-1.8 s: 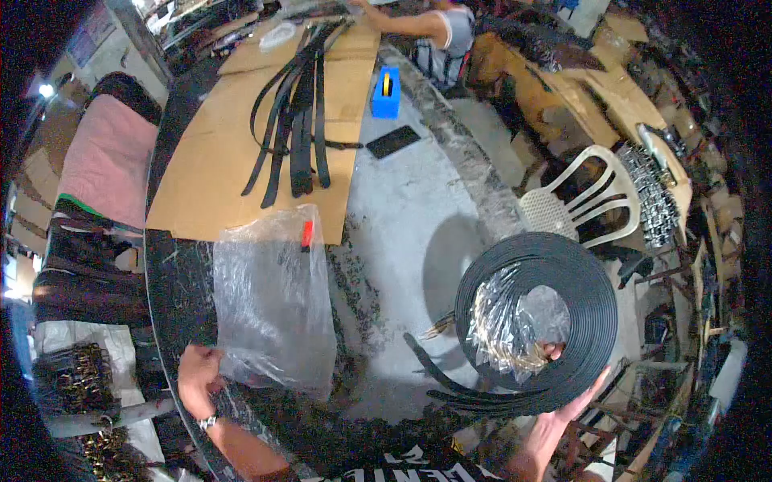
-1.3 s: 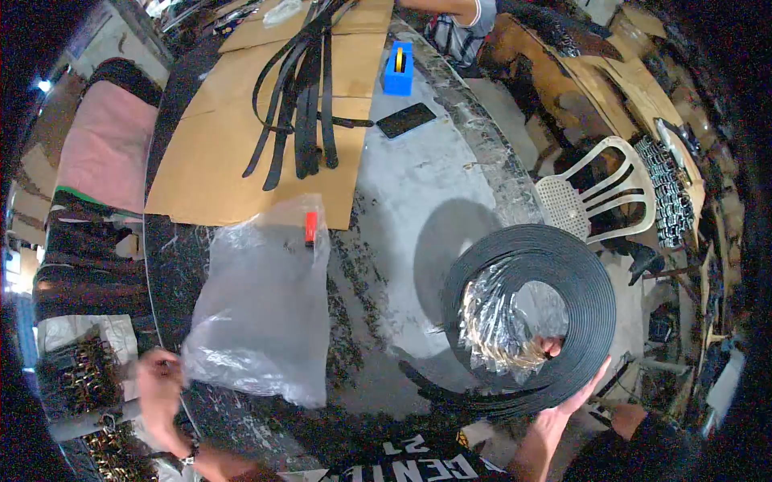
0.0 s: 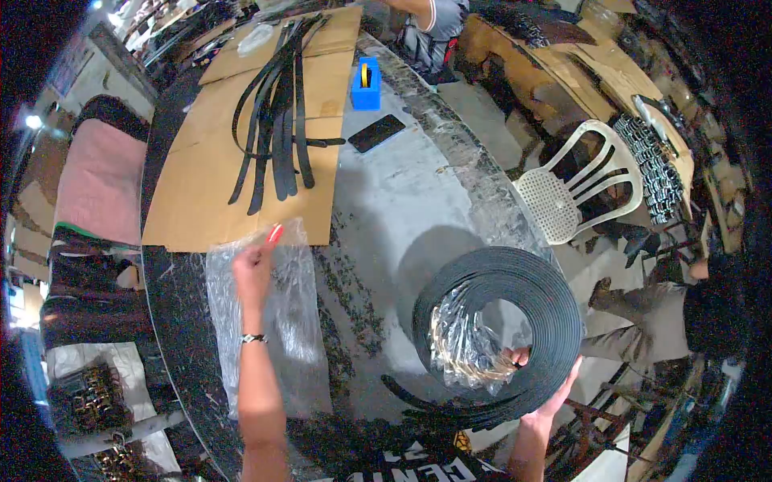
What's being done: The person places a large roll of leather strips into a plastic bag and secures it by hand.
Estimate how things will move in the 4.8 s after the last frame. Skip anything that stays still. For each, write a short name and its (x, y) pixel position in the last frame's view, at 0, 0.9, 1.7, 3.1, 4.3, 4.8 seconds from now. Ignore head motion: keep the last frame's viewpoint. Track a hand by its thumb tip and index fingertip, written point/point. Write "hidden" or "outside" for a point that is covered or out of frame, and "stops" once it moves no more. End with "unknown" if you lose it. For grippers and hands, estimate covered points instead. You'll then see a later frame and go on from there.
coiled roll of black leather belts: (497, 336) (488, 355) (436, 449) (482, 364) (504, 340) (426, 387)
clear plastic bag: (275, 325) (281, 335) (270, 388) (311, 339) (379, 276) (330, 299)
small red lighter: (275, 235) (403, 221) stops
left hand: (270, 247)/(269, 253) (259, 436)/(239, 411) (189, 366)/(182, 360) (334, 424)/(298, 411) (440, 354)/(416, 313) (342, 391)/(330, 377)
right hand: (581, 354)/(536, 348) (589, 366)/(540, 360) (565, 464)/(493, 449) (556, 355)/(523, 352) (566, 328)/(541, 330) (495, 368)/(463, 372)

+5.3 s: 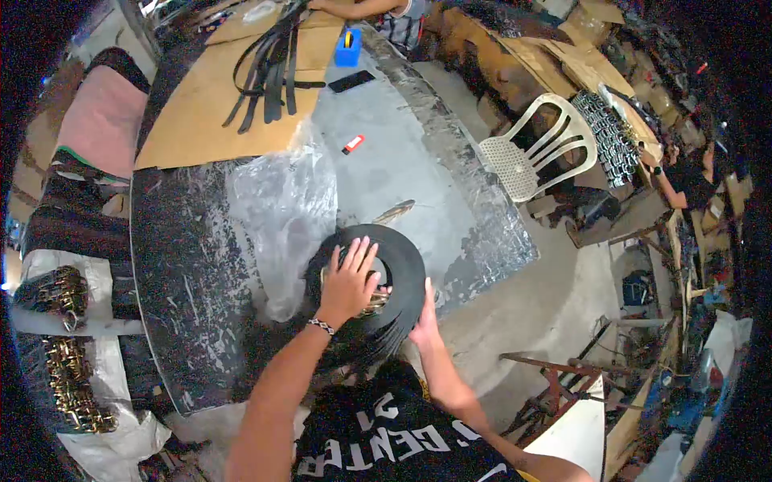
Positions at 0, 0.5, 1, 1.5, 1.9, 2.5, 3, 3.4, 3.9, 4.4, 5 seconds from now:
coiled roll of black leather belts: (365, 286) (373, 281) (381, 284) (381, 288) (380, 288) (379, 285) (378, 287) (372, 281) (373, 276) (395, 274) (349, 241)
clear plastic bag: (285, 219) (285, 219) (293, 208) (294, 216) (294, 216) (294, 216) (294, 216) (294, 216) (294, 216) (286, 202) (300, 217)
left hand: (377, 274)/(375, 245) (382, 275)/(376, 242) (295, 273)/(289, 237) (396, 285)/(385, 251) (396, 286)/(385, 251) (384, 248)/(406, 222) (387, 264)/(405, 222) (376, 246)/(381, 238) (378, 242)/(384, 235) (277, 244)/(271, 235) (333, 129)/(317, 151)
right hand: (431, 277)/(397, 280) (427, 274)/(396, 279) (441, 275)/(408, 283) (444, 279)/(410, 282) (442, 279)/(413, 279) (442, 271)/(409, 278) (441, 272)/(406, 282) (432, 266)/(407, 276) (437, 265)/(404, 272) (469, 272)/(431, 272) (423, 250)/(383, 243)

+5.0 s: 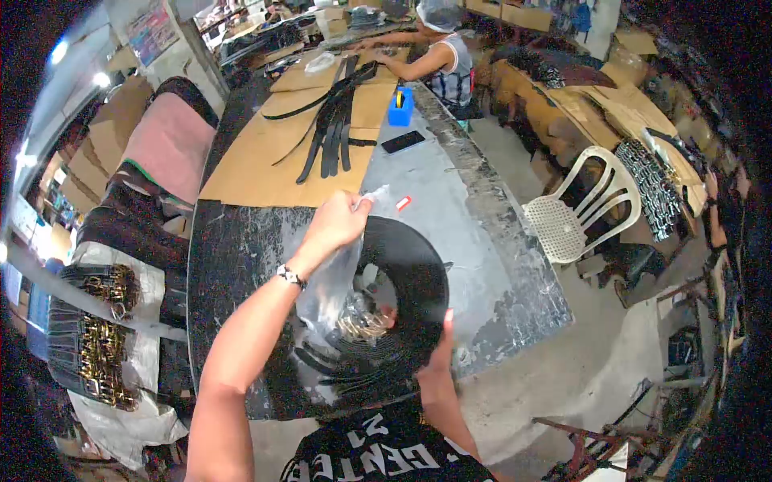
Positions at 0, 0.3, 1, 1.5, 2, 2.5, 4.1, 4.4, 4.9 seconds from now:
coiled roll of black leather belts: (380, 296) (360, 311) (392, 268) (375, 294) (347, 283) (368, 272) (363, 310) (370, 305) (339, 313)
clear plastic bag: (335, 271) (376, 217) (359, 196) (322, 233) (334, 267) (364, 263) (366, 318) (376, 312) (345, 310)
left hand: (368, 197)/(355, 215) (409, 234)/(404, 233) (349, 315)/(347, 288) (350, 258)/(345, 242) (423, 369)/(427, 331) (296, 313)/(298, 307) (317, 285)/(301, 269) (336, 284)/(337, 274) (285, 301)/(293, 286)
right hand: (447, 311)/(411, 302) (409, 300)/(381, 300) (462, 266)/(423, 261) (434, 286)/(398, 284) (420, 286)/(396, 277) (439, 255)/(402, 257) (408, 277)/(383, 276) (381, 279)/(375, 264) (349, 280)/(337, 270)

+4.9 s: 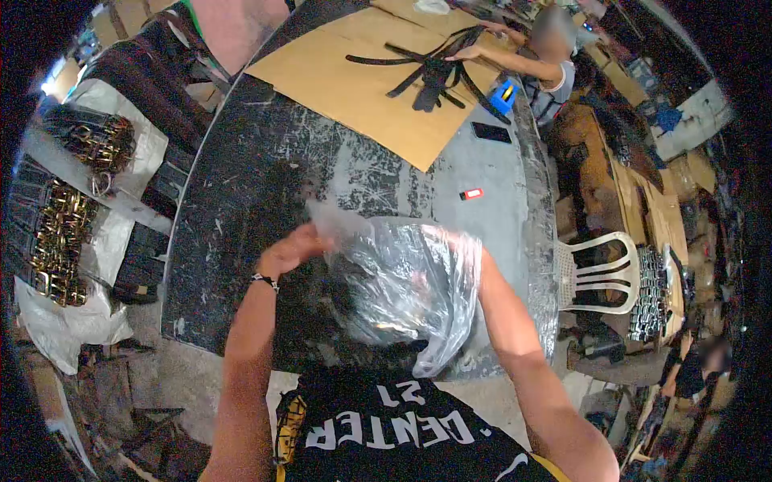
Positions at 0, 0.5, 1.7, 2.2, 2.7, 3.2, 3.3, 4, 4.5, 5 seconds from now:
coiled roll of black leather belts: (392, 284) (377, 270) (361, 296) (355, 306) (347, 310) (343, 310) (343, 313) (333, 316) (319, 316) (316, 321)
clear plastic bag: (404, 287) (388, 272) (372, 298) (370, 307) (365, 310) (363, 310) (364, 312) (349, 306) (335, 305) (352, 308)
left hand: (334, 245)/(341, 228) (345, 251)/(356, 230) (349, 291)/(364, 273) (339, 296)/(344, 277) (349, 298)/(350, 283) (343, 299)/(347, 288) (345, 299)/(351, 287) (309, 293)/(325, 268) (290, 300)/(299, 272) (286, 308)/(284, 271)
right hand: (422, 257)/(410, 239) (394, 224)/(380, 226) (348, 260)/(356, 285) (377, 277)/(378, 269) (364, 274)/(365, 273) (372, 275)/(369, 267) (367, 280)/(367, 273) (394, 309)/(388, 296) (400, 305)/(403, 297) (440, 280)/(437, 270)

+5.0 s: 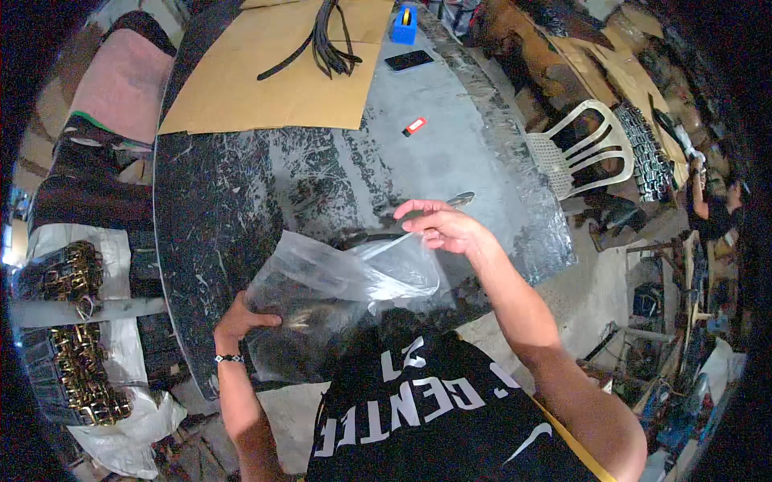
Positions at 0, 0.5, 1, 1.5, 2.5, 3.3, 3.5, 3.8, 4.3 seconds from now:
coiled roll of black leather belts: (316, 321) (315, 333) (317, 344) (318, 336) (317, 340) (316, 335) (309, 338) (305, 336) (335, 287)
clear plastic bag: (338, 295) (336, 323) (343, 341) (336, 331) (327, 329) (321, 317) (317, 325) (312, 319) (339, 271)
left hand: (281, 323)/(268, 290) (276, 354)/(242, 322) (274, 365)/(242, 339) (274, 364)/(237, 335) (274, 364)/(239, 336) (283, 353)/(255, 327) (283, 348)/(260, 322) (283, 328)/(256, 298) (312, 272)/(307, 252)
right hand: (407, 228)/(400, 219) (390, 311)/(358, 270) (393, 312)/(385, 311) (410, 299)/(388, 287) (393, 296)/(384, 295) (336, 325)/(320, 308) (326, 319)/(319, 301) (327, 317)/(320, 291) (342, 245)/(341, 221)

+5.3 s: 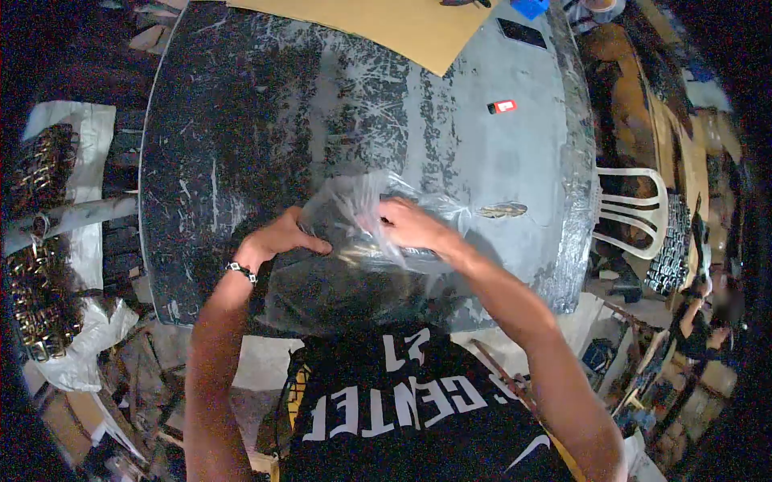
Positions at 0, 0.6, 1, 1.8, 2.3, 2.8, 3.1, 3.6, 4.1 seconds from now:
coiled roll of black leather belts: (350, 272) (352, 271) (353, 274) (358, 277) (354, 276) (354, 277) (354, 278) (357, 284) (388, 290)
clear plastic bag: (359, 255) (371, 251) (373, 254) (391, 249) (381, 249) (375, 247) (357, 259) (362, 256) (374, 265)
left hand: (329, 252)/(328, 224) (337, 244)/(341, 210) (354, 249)/(371, 217) (347, 242)/(357, 205) (336, 247)/(316, 219) (363, 241)/(357, 225) (363, 216)/(359, 206) (366, 215)/(365, 208) (368, 218)/(394, 207)
right hand: (367, 229)/(360, 221) (381, 226)/(372, 221) (374, 227)/(375, 211) (494, 145)/(490, 132) (421, 228)/(427, 218) (427, 197)/(429, 201) (377, 192)/(383, 193) (380, 187)/(383, 184) (356, 182)/(359, 184)

